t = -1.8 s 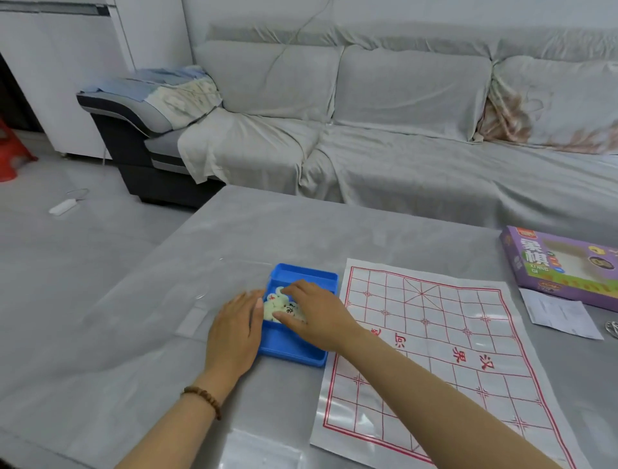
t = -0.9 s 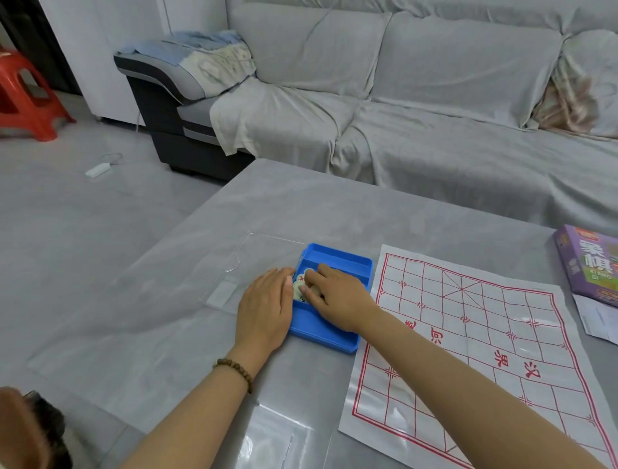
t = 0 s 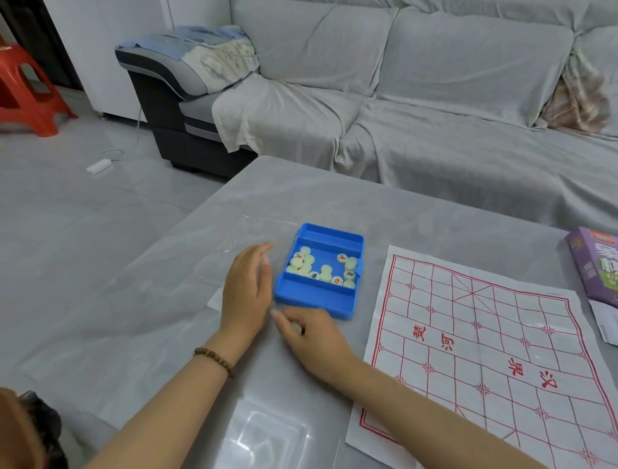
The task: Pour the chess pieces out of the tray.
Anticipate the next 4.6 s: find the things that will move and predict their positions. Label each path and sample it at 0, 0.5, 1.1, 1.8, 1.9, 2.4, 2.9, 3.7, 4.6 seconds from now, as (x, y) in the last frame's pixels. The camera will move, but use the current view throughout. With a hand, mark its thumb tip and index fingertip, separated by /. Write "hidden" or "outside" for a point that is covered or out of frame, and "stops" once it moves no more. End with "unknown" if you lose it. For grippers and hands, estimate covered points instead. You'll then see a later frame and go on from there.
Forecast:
handful of cream chess pieces: (298, 328) (290, 338) (299, 349) (299, 349) (299, 349) (299, 349) (299, 349) hidden hidden
handful of cream chess pieces: (302, 261) (302, 261) (302, 261) (301, 262) (301, 262) (308, 265) (308, 349) (287, 347) (300, 357)
left hand: (265, 255)/(272, 244) (256, 287)/(252, 268) (270, 280)/(258, 256) (265, 279)/(262, 259) (265, 279)/(262, 259) (264, 280)/(261, 259) (257, 277)/(252, 264) (244, 291)/(241, 275) (246, 292)/(244, 280)
right hand: (271, 311)/(288, 337) (277, 344)/(269, 310) (312, 271)/(317, 249) (285, 254)/(301, 252) (285, 255)/(299, 252) (292, 251)/(311, 275) (283, 330)/(313, 358) (267, 347)/(266, 304) (310, 374)/(307, 321)

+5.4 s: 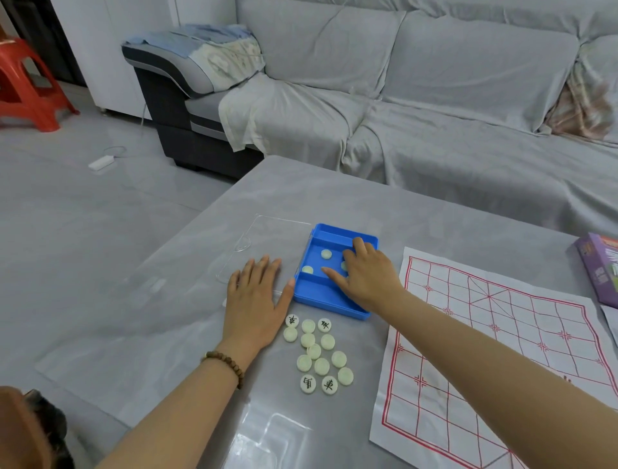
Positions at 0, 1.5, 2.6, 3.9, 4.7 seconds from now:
handful of cream chess pieces: (348, 265) (342, 251) (278, 364) stops
left hand: (292, 283)/(277, 255) (288, 277)/(276, 256) (263, 348)/(263, 311) (283, 281)/(280, 253) (271, 275)/(267, 253)
right hand: (327, 265)/(352, 264) (327, 237)/(339, 261) (318, 309)/(311, 307) (328, 276)/(332, 252) (300, 265)/(311, 270)

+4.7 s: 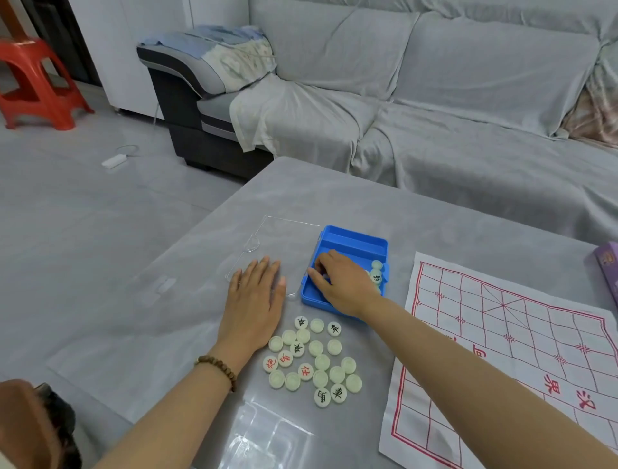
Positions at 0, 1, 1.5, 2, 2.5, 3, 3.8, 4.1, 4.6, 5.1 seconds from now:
left hand: (280, 278)/(276, 255) (276, 286)/(272, 267) (276, 297)/(276, 275) (279, 295)/(279, 274) (281, 296)/(280, 275) (285, 297)/(280, 273) (278, 293)/(276, 273) (270, 306)/(267, 286) (282, 309)/(280, 284) (282, 294)/(283, 270)
right hand: (309, 268)/(320, 274) (341, 339)/(348, 335) (357, 405)/(347, 346) (344, 270)/(360, 270) (332, 283)/(335, 272) (315, 273)/(330, 276) (332, 342)/(361, 366) (328, 404)/(354, 402) (377, 463)/(354, 392) (349, 276)/(350, 255)

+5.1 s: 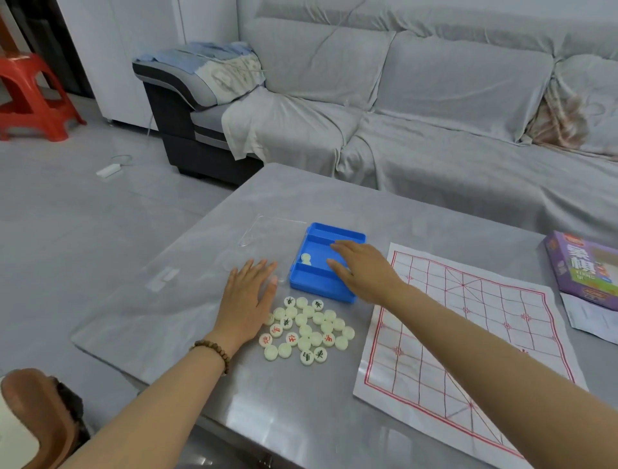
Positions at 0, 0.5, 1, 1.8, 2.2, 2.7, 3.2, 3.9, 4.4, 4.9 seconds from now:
round cream chess piece: hidden hidden (321, 268) (321, 268) (321, 268) (321, 268) (327, 257) (293, 268) (278, 309) (265, 307)
round cream chess piece: hidden hidden hidden (353, 276) (353, 276) (353, 276) (354, 275) (325, 287) (316, 325) hidden
left hand: (273, 277)/(273, 258) (280, 278)/(273, 260) (280, 280)/(274, 259) (321, 352)/(334, 317) (332, 365)/(344, 328) (316, 261)/(319, 258) (328, 249)/(331, 250) (297, 272)/(296, 263) (282, 306)/(283, 294) (281, 293)/(278, 286)
right hand: (329, 260)/(331, 244) (325, 265)/(342, 272) (322, 253)/(345, 269) (345, 361)/(339, 341) (364, 359)/(343, 342) (350, 264)/(343, 274) (343, 263)/(341, 262) (319, 291)/(323, 283) (311, 321)/(304, 312) (316, 258)/(313, 253)

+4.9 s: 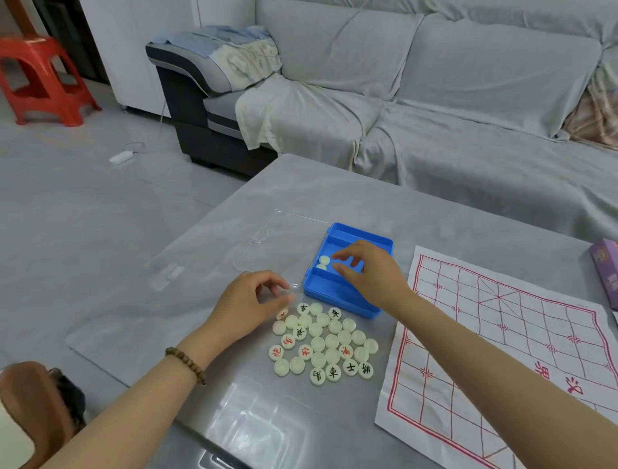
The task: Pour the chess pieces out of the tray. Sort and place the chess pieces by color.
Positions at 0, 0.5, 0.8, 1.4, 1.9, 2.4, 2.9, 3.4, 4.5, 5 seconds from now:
blue plastic tray with clear lid: (350, 269) (350, 269) (350, 269) (350, 269) (350, 269) (350, 269) (340, 263) (360, 241) outside outside
pair of cream chess pieces: (323, 262) (323, 263) (332, 262) (345, 258) (291, 393) stops
left hand: (294, 300)/(291, 291) (286, 265)/(285, 268) (296, 253)/(297, 248) (293, 259)/(250, 233) (259, 291)/(232, 263) (275, 282)/(272, 282) (252, 231)/(263, 253) (302, 221)/(308, 223) outside outside
right hand: (334, 262)/(330, 255) (333, 265)/(316, 264) (329, 268)/(321, 254) (343, 261)/(341, 251) (284, 397)/(274, 377) (362, 277)/(385, 262) (374, 269)/(380, 274) (401, 256)/(395, 255) outside outside

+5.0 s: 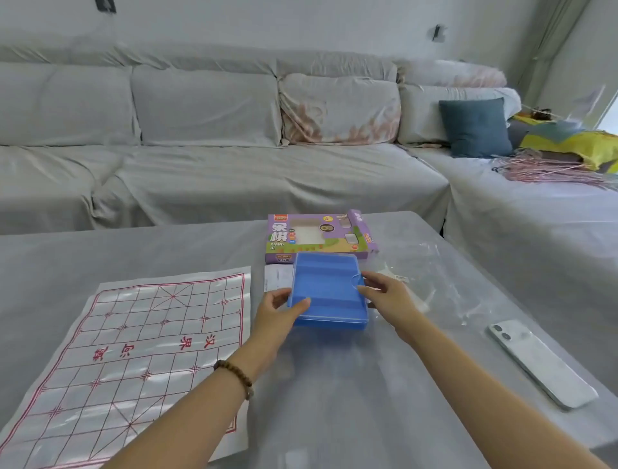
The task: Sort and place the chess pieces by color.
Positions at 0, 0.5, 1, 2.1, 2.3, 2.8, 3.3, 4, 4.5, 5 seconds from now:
blue plastic tray with clear lid: (327, 288) (325, 326) (326, 303) (326, 303) (326, 303) (326, 303) (326, 303) (326, 303) (326, 303) hidden
left hand: (308, 296)/(290, 286) (305, 342)/(297, 322) (129, 379)/(125, 346) outside outside outside outside outside outside outside
right hand: (361, 286)/(359, 272) (345, 325)/(347, 307) (171, 371)/(190, 337) outside/(14, 368) outside/(3, 376) outside outside outside outside outside

